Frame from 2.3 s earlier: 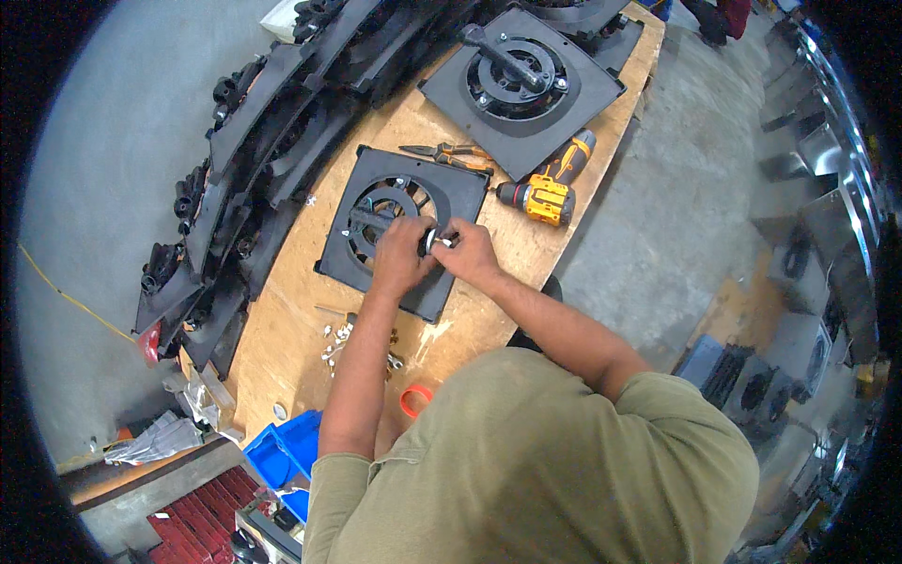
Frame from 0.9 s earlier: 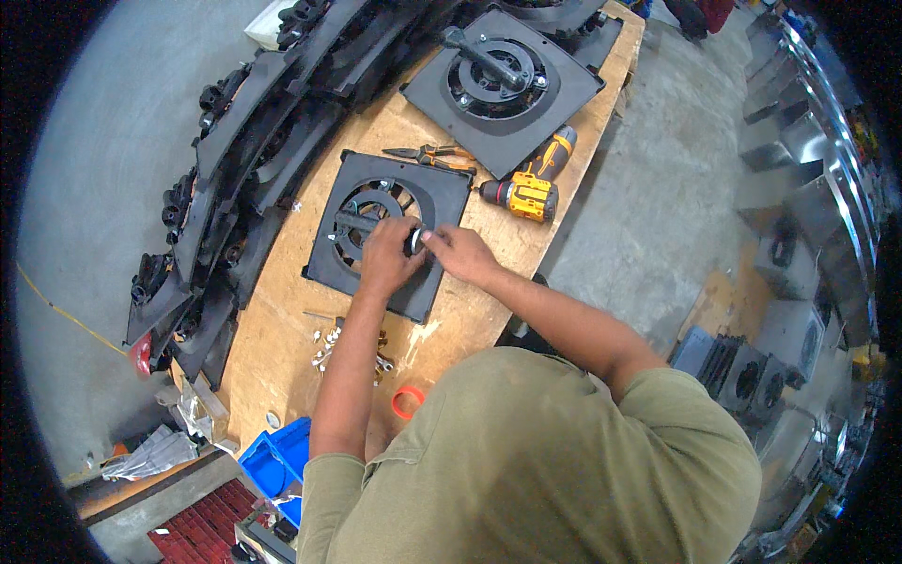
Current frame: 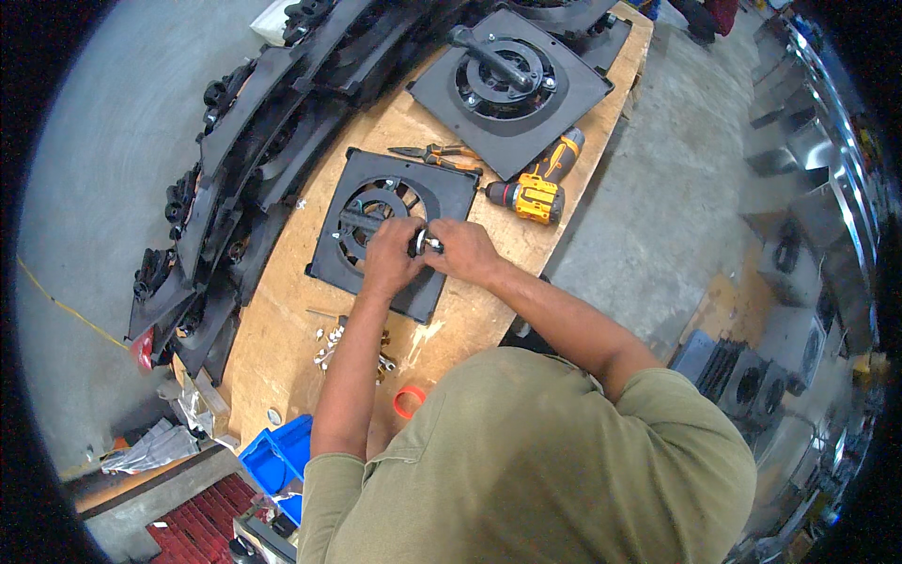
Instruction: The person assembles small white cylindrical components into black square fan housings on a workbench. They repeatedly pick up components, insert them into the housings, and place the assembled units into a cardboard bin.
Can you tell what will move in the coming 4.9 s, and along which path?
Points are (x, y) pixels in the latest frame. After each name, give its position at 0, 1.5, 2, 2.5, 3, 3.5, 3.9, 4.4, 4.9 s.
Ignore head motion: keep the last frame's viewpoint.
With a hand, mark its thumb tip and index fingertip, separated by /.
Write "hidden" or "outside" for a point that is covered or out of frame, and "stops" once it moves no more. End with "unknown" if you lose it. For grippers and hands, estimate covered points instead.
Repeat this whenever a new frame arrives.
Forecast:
right hand: (428, 254)/(436, 234) (429, 234)/(435, 250) (432, 237)/(439, 239) (431, 239)/(439, 237) (429, 240)/(434, 256) (431, 246)/(441, 241) (429, 241)/(442, 240) (431, 240)/(440, 242) (433, 238)/(435, 250)

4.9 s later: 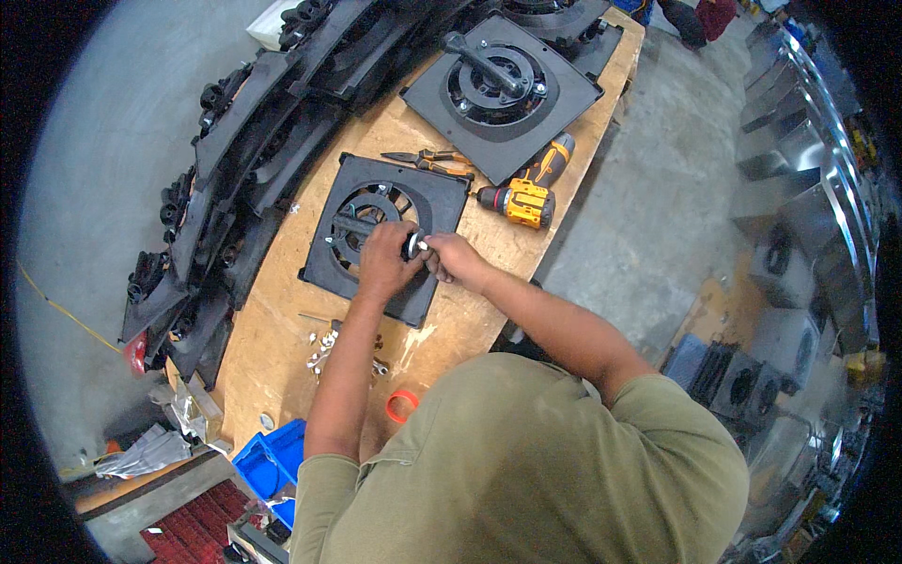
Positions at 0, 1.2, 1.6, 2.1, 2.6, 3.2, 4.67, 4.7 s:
black square fan housing: (383, 237) (384, 238) (383, 237) (383, 238) (383, 238) (379, 238) (602, 213) (595, 207)
left hand: (421, 252)/(413, 227) (419, 253)/(411, 229) (420, 254)/(413, 228) (417, 255)/(412, 226) (420, 259)/(412, 222) outside (605, 121)/(591, 83) (605, 121)/(592, 83)
right hand: (425, 242)/(426, 255) (419, 243)/(431, 243) (422, 245)/(431, 247) (420, 246)/(425, 250) (418, 240)/(426, 254) (369, 242)/(370, 214) (606, 230)/(599, 216) (598, 221)/(589, 208)

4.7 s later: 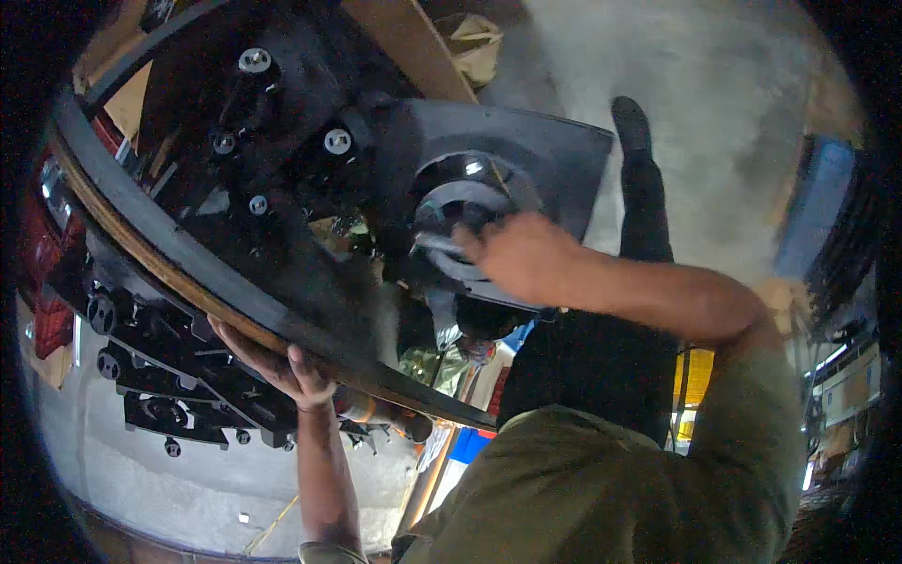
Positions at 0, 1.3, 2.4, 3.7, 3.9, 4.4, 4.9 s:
black square fan housing: (493, 200) (199, 158) (195, 137) hidden hidden hidden hidden
black square fan housing: (282, 374) (282, 374) (282, 374) (282, 374) (282, 374) (284, 375) (273, 356)
right hand: (504, 264)/(480, 231) (185, 206)/(184, 196) (179, 191)/(181, 185) (598, 84)/(576, 67) unknown

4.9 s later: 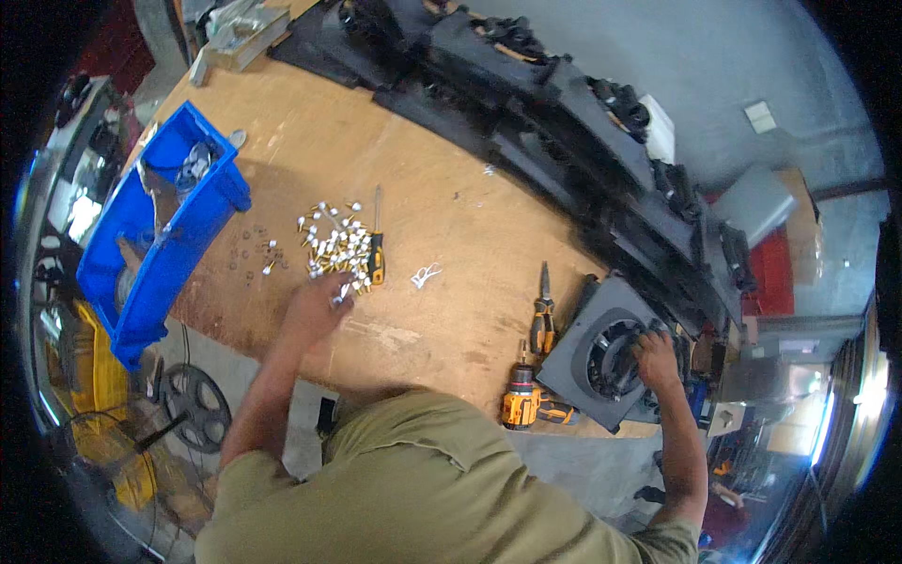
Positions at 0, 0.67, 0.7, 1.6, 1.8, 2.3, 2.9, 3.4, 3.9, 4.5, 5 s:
black square fan housing: (606, 352) (548, 335) (540, 333) (456, 259) stops
small white-tipped brass fitting: hidden (360, 272) (360, 272) (362, 378) (401, 353) (382, 341) (342, 323) (389, 350) (412, 377) hidden hidden
round silver metal disc: hidden hidden hidden hidden hidden hidden hidden hidden hidden (409, 337) (444, 349)
left hand: (352, 299)/(349, 276) (363, 281)/(359, 264) (364, 281)/(358, 265) (372, 387)/(364, 365) (389, 371)/(396, 348) (260, 282)/(258, 265) (332, 319)/(333, 314) (192, 179)/(189, 165) (182, 170)/(180, 162) (404, 329)/(413, 319) (442, 342)/(445, 337)
right hand: (636, 356)/(634, 350) (588, 353)/(594, 334) (581, 346)/(589, 327) (459, 286)/(474, 260) (400, 349)/(402, 335) (370, 344)/(375, 335) (329, 329)/(335, 308) (379, 351)/(386, 343) (404, 378)/(412, 369) (402, 352)/(415, 341) (438, 349)/(450, 343)

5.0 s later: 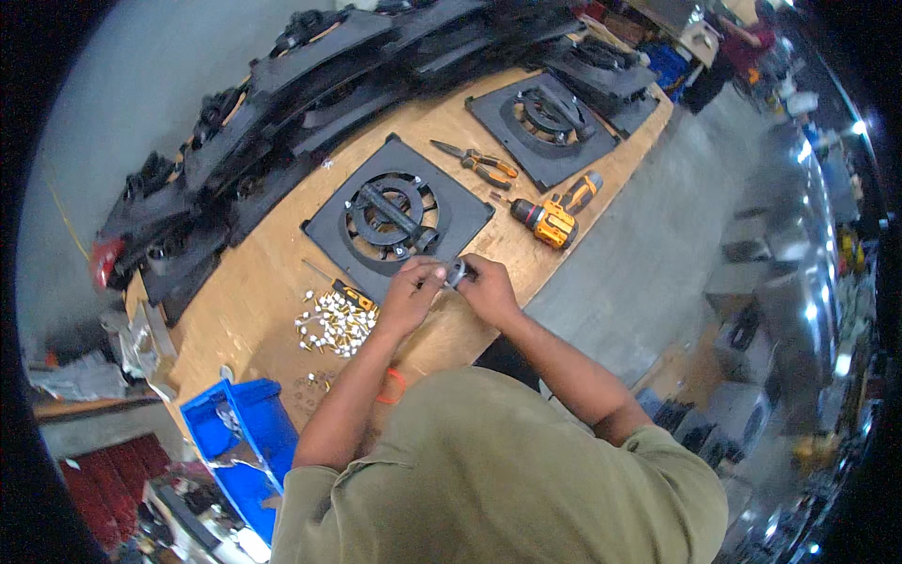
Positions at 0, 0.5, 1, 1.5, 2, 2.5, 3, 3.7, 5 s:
small white-tipped brass fitting: hidden (432, 259) (426, 260) (421, 260) (416, 261) (426, 255) (448, 221) hidden (455, 220)
round silver metal disc: (455, 274) (427, 248) (413, 244) (415, 244) (408, 245) (412, 244) (429, 216) stops
left hand: (444, 275)/(444, 268) (425, 257)/(417, 251) (415, 253)/(404, 240) (419, 256)/(411, 246) (417, 248)/(417, 228) (404, 260)/(422, 227) (425, 236)/(438, 203) (424, 238)/(435, 206) (422, 241)/(438, 211)
right hand: (454, 278)/(456, 266) (426, 264)/(430, 255) (413, 264)/(414, 257) (428, 269)/(426, 268) (411, 272)/(413, 261) (415, 260)/(423, 252) (438, 227)/(442, 217) (433, 232)/(435, 223) (478, 241)/(477, 236)

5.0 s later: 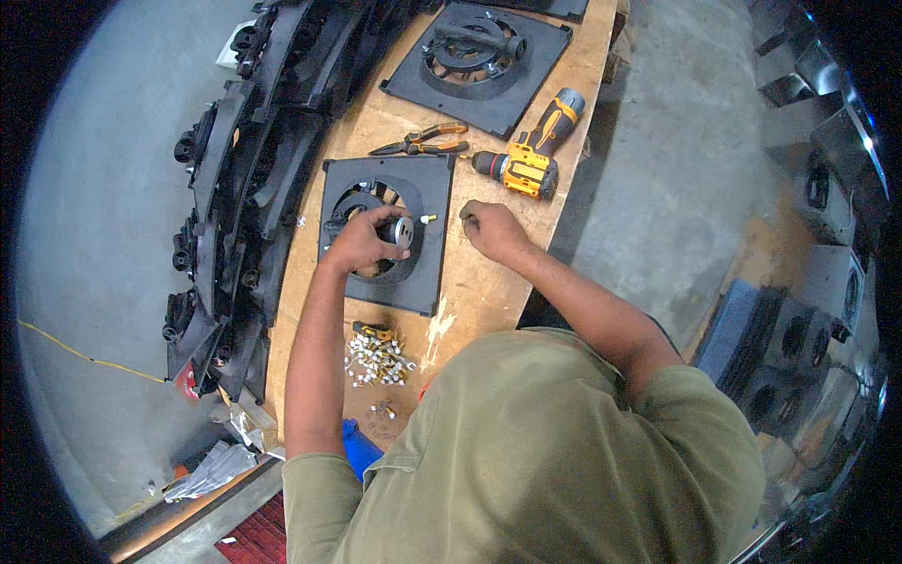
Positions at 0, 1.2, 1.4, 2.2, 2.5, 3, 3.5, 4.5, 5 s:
small white-tipped brass fitting: (427, 219) (428, 218) (429, 217) (425, 224) (430, 208) (411, 234) (411, 235) (412, 233) (414, 227)
right hand: (465, 224)/(463, 218) (438, 222)/(441, 211) (437, 225)/(438, 214) (429, 224)/(424, 218) (429, 216)/(425, 207) (415, 237)/(414, 228) (415, 236)/(419, 230) (411, 234)/(427, 234) (413, 232)/(426, 231)

